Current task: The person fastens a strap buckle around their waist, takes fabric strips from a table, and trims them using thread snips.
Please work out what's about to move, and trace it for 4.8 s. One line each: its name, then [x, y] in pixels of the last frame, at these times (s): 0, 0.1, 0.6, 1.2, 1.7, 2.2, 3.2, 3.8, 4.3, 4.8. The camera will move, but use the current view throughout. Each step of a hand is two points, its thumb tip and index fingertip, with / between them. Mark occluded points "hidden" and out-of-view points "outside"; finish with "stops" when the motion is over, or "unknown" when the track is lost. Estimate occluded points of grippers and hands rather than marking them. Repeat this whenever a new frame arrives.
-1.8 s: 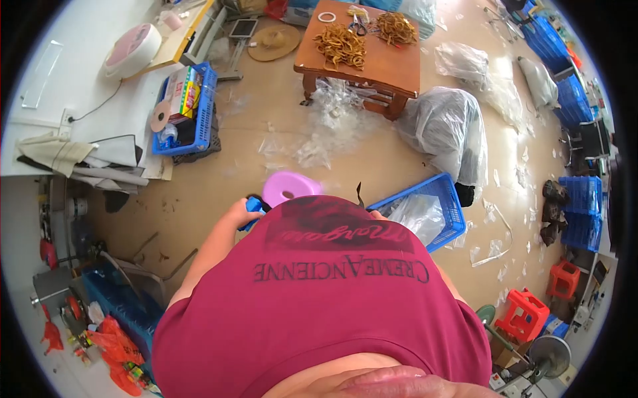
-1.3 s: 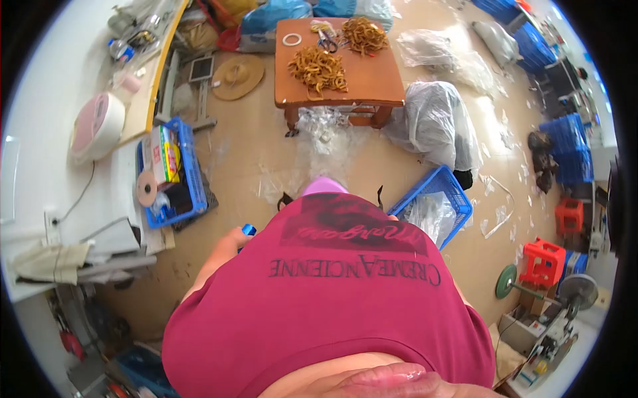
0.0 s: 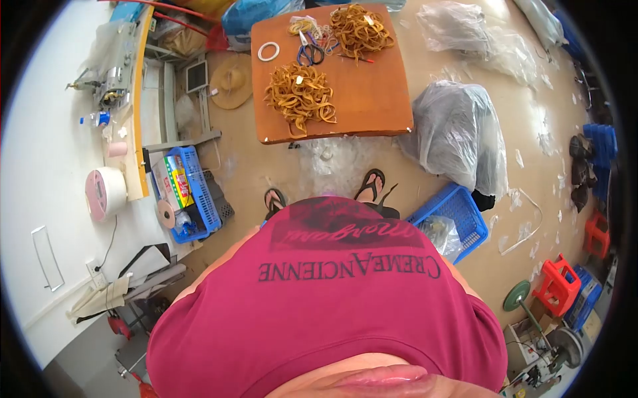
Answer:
roll of blue plastic bags: [261, 226] [262, 222] [239, 201] [245, 132] [270, 67] [273, 71] [276, 128] [320, 162] [351, 138] [374, 95]
left hand: [271, 225]/[265, 222] [268, 224]/[263, 221] [235, 207]/[239, 212] [251, 127]/[246, 125] [277, 68]/[272, 63] [284, 72]/[283, 68] [275, 132]/[277, 121] [312, 160]/[322, 157] [347, 145]/[349, 130] [361, 90]/[357, 72]
right hand: [379, 227]/[383, 223] [379, 225]/[382, 222] [373, 231]/[374, 237] [375, 202]/[373, 189] [380, 188]/[375, 179] [383, 189]/[381, 178] [360, 178]/[362, 173] [329, 163]/[324, 158] [375, 140]/[365, 133] [395, 122]/[389, 115]

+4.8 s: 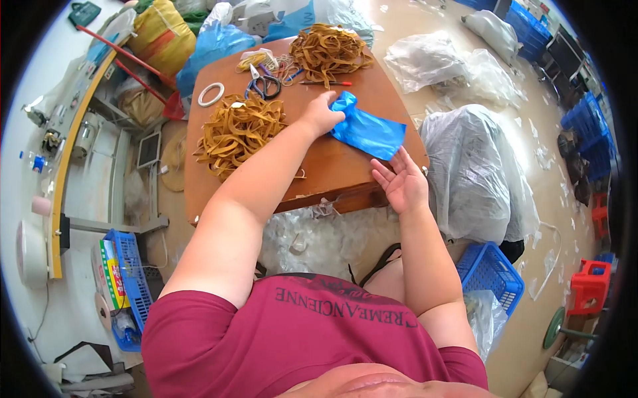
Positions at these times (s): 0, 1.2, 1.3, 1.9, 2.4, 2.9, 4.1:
left hand: [340, 116]/[331, 93] outside outside outside [254, 205]/[244, 171] [255, 176]/[255, 131] [254, 172]/[245, 135]
right hand: [408, 153]/[394, 147] [392, 183]/[387, 179] [394, 187]/[390, 183] [397, 190]/[394, 187] [401, 187]/[397, 184] [394, 180]/[389, 180] [383, 188]/[382, 185]

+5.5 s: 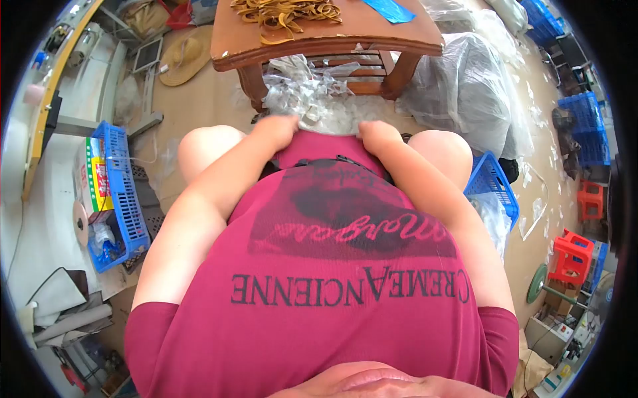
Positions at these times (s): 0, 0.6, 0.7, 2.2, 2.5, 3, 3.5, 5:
left hand: [295, 127]/[292, 125] [299, 184]/[305, 169] [300, 187]/[304, 170] [302, 170]/[306, 155] [301, 174]/[307, 159] [310, 169]/[313, 158] [307, 175]/[305, 162] [321, 181]/[329, 165]
right hand: [363, 135]/[365, 133] [334, 182]/[325, 164] [331, 182]/[323, 163] [322, 165]/[323, 159] [321, 167]/[322, 162] [326, 169]/[328, 165] [324, 161]/[330, 156] [340, 179]/[355, 160]

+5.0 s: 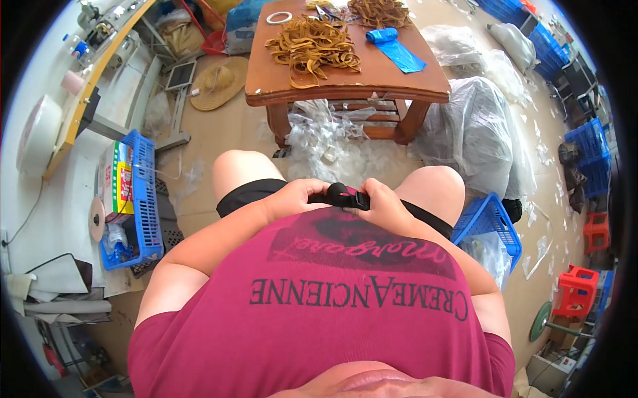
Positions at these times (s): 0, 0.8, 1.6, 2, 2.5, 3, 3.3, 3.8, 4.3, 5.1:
left hand: [333, 211]/[340, 199] [337, 205]/[344, 191] [323, 185]/[329, 174] [318, 191]/[322, 183] [320, 189]/[325, 176] [317, 184]/[322, 177] [316, 180]/[319, 174] [318, 185]/[317, 180] [320, 196]/[328, 188] [323, 198]/[328, 186]
right hand: [349, 211]/[363, 196] [354, 207]/[361, 191] [348, 186]/[358, 176] [347, 194]/[354, 184] [354, 196]/[360, 181] [355, 189]/[350, 178] [342, 179]/[338, 174] [328, 182]/[334, 180] [337, 195]/[346, 195] [351, 191]/[361, 189]

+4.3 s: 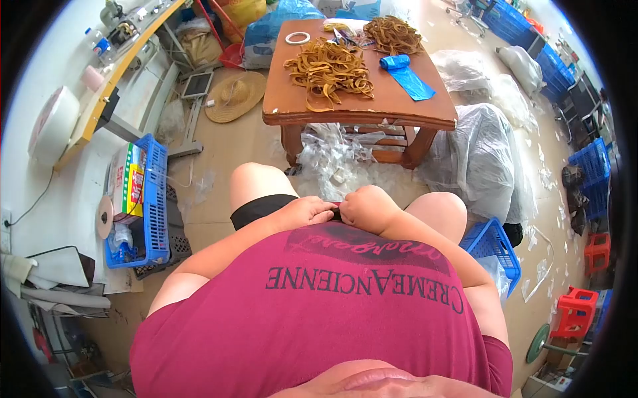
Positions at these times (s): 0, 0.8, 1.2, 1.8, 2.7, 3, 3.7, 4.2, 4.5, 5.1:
left hand: [331, 216]/[338, 209] [333, 218]/[338, 207] [337, 223]/[341, 211] [343, 212]/[346, 211] [343, 209]/[343, 211] [345, 205]/[340, 209] [351, 212]/[348, 206] [356, 212]/[353, 207] [347, 213]/[342, 209] [347, 211]/[350, 206]
right hand: [346, 216]/[354, 216] [360, 213]/[368, 211] [361, 231]/[369, 216] [353, 219]/[365, 209] [352, 216]/[359, 208] [351, 206]/[357, 214] [353, 204]/[359, 216] [358, 201]/[361, 216] [354, 205]/[355, 215] [361, 212]/[360, 209]

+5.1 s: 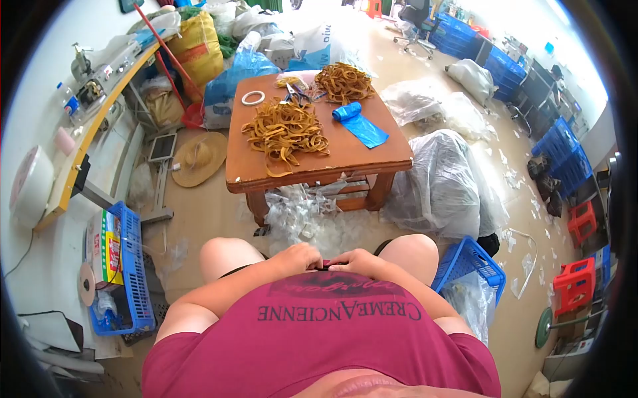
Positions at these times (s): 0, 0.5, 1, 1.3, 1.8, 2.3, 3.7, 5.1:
left hand: [317, 272]/[319, 266] [288, 278]/[290, 273] [279, 275]/[284, 275] [273, 283]/[276, 283] [277, 283]/[283, 281] [277, 283]/[285, 279] [274, 252]/[281, 248] [316, 246]/[319, 259]
right hand: [330, 270]/[330, 266] [319, 268]/[314, 270] [338, 260]/[333, 259] [350, 263]/[346, 261] [358, 266]/[354, 267] [358, 266]/[354, 265] [356, 259]/[355, 259] [348, 265]/[343, 261]

